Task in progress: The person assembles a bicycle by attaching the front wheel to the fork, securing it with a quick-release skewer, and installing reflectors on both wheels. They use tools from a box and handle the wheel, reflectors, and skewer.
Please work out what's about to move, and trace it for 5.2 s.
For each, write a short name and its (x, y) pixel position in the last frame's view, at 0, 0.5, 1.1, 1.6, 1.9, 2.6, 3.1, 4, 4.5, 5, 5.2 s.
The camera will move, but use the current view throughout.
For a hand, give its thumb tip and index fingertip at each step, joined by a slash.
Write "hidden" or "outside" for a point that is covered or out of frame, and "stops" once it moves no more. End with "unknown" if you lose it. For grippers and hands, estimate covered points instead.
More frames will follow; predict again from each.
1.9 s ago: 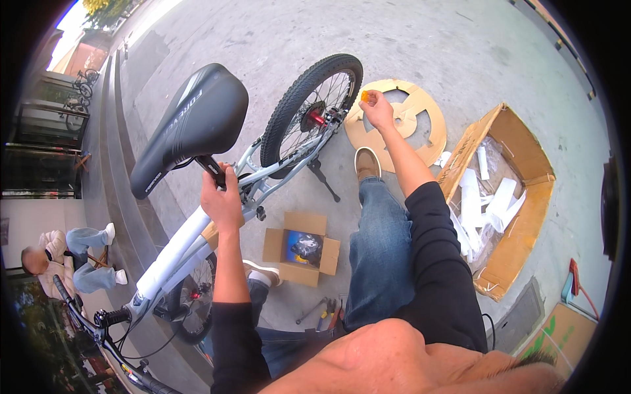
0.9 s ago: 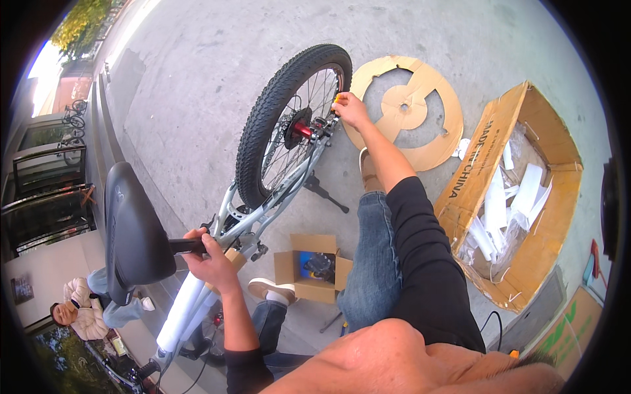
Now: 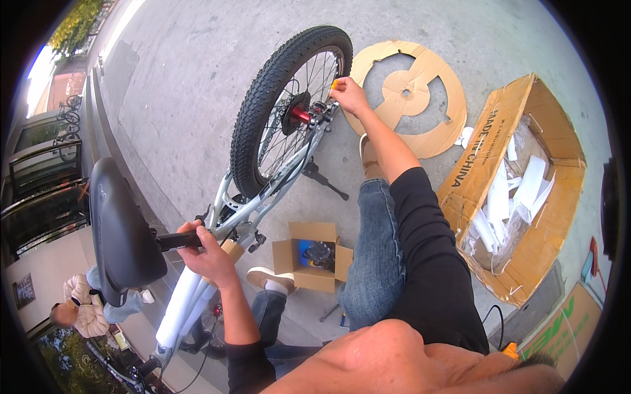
light blue-grey bicycle: (221, 258) (220, 257) (221, 257) (221, 256) (220, 256) (220, 256) (218, 258) (210, 267) (199, 290) stops
orange spoke reflector: (334, 86) (337, 66) (330, 65) (337, 61) (330, 64) (329, 66) (327, 73) stops
left hand: (199, 229)/(189, 224) (200, 228)/(189, 224) (201, 228)/(189, 223) (201, 228)/(189, 223) (201, 227)/(189, 222) (200, 227)/(189, 222) (198, 224)/(189, 222) (208, 215)/(199, 216) (229, 267)/(198, 255) (263, 328)/(254, 312) (262, 327)/(253, 312)
right hand: (328, 91)/(336, 83) (332, 73)/(341, 59) (327, 70)/(334, 57) (330, 70)/(340, 56) (327, 71)/(336, 59) (327, 75)/(333, 62) (325, 79)/(329, 65) (343, 77)/(344, 62) (387, 170)/(378, 144) (325, 237)/(320, 228) (321, 252)/(318, 248)

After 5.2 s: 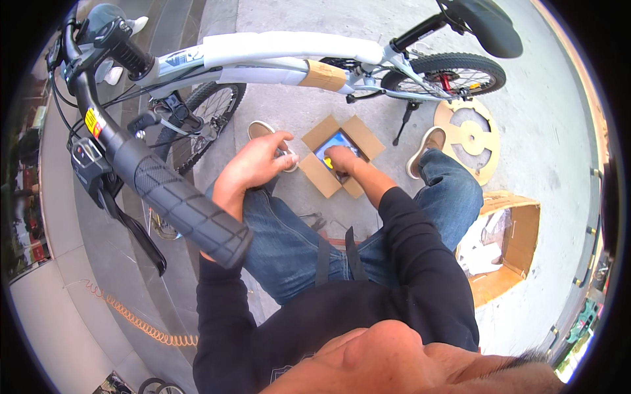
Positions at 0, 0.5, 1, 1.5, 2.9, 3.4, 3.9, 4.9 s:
light blue-grey bicycle: (323, 67) (323, 67) (323, 67) (323, 67) (286, 85) (301, 83) (301, 88) (296, 89)
orange spoke reflector: (328, 163) (323, 141) (315, 114) (312, 90) (199, 112) (180, 166) (191, 164) (210, 141)
left hand: (294, 159)/(291, 139) (308, 162)/(303, 141) (306, 141)/(298, 122) (294, 119)/(285, 102) (194, 134)/(184, 122) (180, 173)/(168, 170) (181, 171)/(184, 168) (198, 151)/(197, 144)
right hand: (331, 163)/(329, 158) (325, 162)/(324, 159) (307, 120)/(310, 115) (294, 101)/(296, 96) (144, 40)/(157, 27) (169, 16)/(185, 15) (159, 28)/(174, 22) (156, 31)/(169, 26)

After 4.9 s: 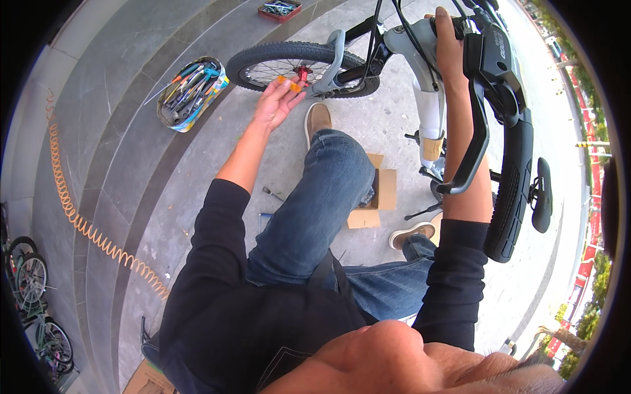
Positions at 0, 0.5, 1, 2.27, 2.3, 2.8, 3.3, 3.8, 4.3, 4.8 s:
orange spoke reflector: (288, 84) (286, 93) (289, 81) (299, 68) (299, 69) (299, 66) stops
left hand: (287, 82)/(289, 76) (291, 85)/(292, 86) (299, 78)/(300, 79) (301, 62)/(302, 70) (301, 62)/(302, 70) (300, 63)/(301, 64) (301, 63)/(299, 65) (302, 62)/(296, 66) (304, 61)/(290, 66) (309, 63)/(298, 61)

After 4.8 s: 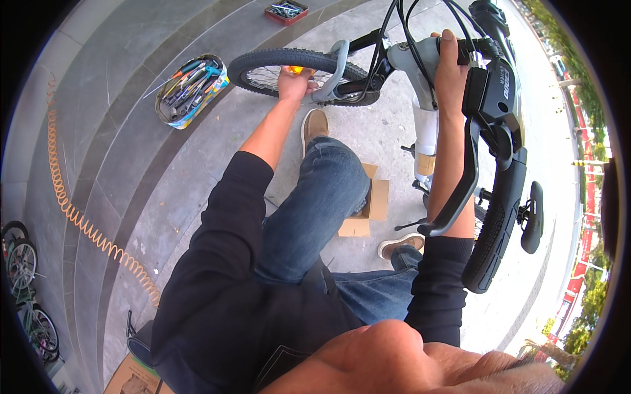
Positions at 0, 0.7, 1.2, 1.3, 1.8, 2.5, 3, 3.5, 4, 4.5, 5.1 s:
black bicycle pedal: hidden hidden (357, 202) (357, 202) (357, 202) (357, 202) (357, 202) (345, 196) (349, 208) (464, 213) (464, 192)
clear plastic pedal wrapper: hidden hidden hidden hidden (357, 201) (357, 201) (357, 201) (344, 196) (348, 207) (462, 212) (460, 191)
left hand: (311, 69)/(301, 66) (304, 71)/(302, 68) (296, 67)/(300, 67) (296, 67)/(301, 68) (292, 75)/(295, 75) (374, 139)/(382, 130) (375, 186)/(384, 172) (372, 181)/(378, 167) (373, 178)/(380, 164) (421, 189)/(421, 174) (445, 186)/(450, 173)
right hand: (447, 35)/(434, 35) (439, 32)/(437, 40) (436, 32)/(434, 37) (435, 32)/(433, 37) (436, 38)/(437, 37) (409, 205)/(413, 194) (365, 213)/(370, 207) (342, 202)/(351, 187) (340, 214)/(354, 197) (448, 210)/(452, 196) (448, 190)/(451, 175)

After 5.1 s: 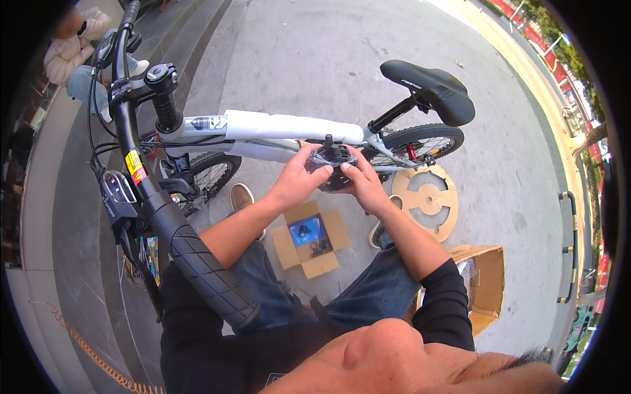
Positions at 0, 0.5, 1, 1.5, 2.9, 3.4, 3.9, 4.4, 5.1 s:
black bicycle pedal: (331, 165) (336, 167) (329, 179) (326, 184) (330, 170) (328, 168) (330, 167) (334, 175) (331, 175)
clear plastic pedal wrapper: (331, 165) (336, 167) (328, 177) (326, 182) (331, 169) (329, 167) (331, 165) (328, 169) (341, 182)
left hand: (330, 169)/(328, 150) (336, 171)/(328, 150) (335, 180)/(321, 163) (325, 180)/(319, 164) (335, 175)/(317, 149) (324, 171)/(314, 147) (323, 173)/(316, 146) (316, 180)/(328, 152) (331, 174)/(331, 161)
right hand: (342, 164)/(339, 147) (349, 166)/(350, 148) (344, 172)/(344, 166) (336, 189)/(342, 181) (346, 170)/(353, 169) (348, 169)/(351, 166) (357, 153)/(351, 156) (362, 153)/(348, 158) (345, 169)/(342, 177)

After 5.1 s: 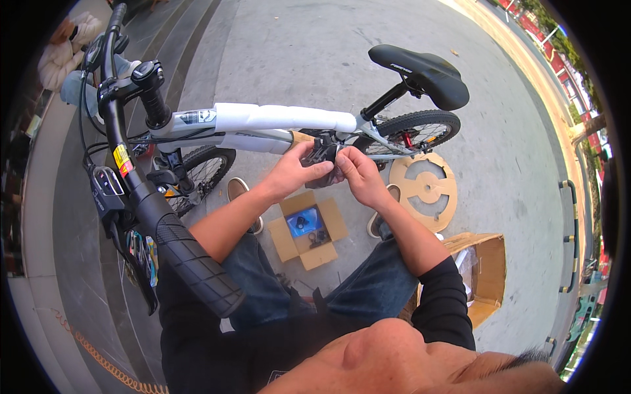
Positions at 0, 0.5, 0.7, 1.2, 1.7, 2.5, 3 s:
black bicycle pedal: (322, 163) (315, 162) (317, 166) (317, 153) (308, 148) (301, 151) (323, 169)
clear plastic pedal wrapper: (333, 169) (352, 174) (338, 155) (347, 157) (357, 151) (457, 294) hidden
left hand: (324, 163)/(324, 149) (307, 157)/(309, 143) (311, 161)/(312, 144) (306, 160)/(314, 142) (298, 152)/(295, 130) (293, 152)/(298, 138) (312, 170)/(320, 160)
right hand: (339, 157)/(336, 165) (349, 148)/(349, 159) (334, 160)/(344, 168) (351, 150)/(353, 163) (372, 151)/(375, 158) (458, 294)/(467, 294) (440, 194)/(447, 178)

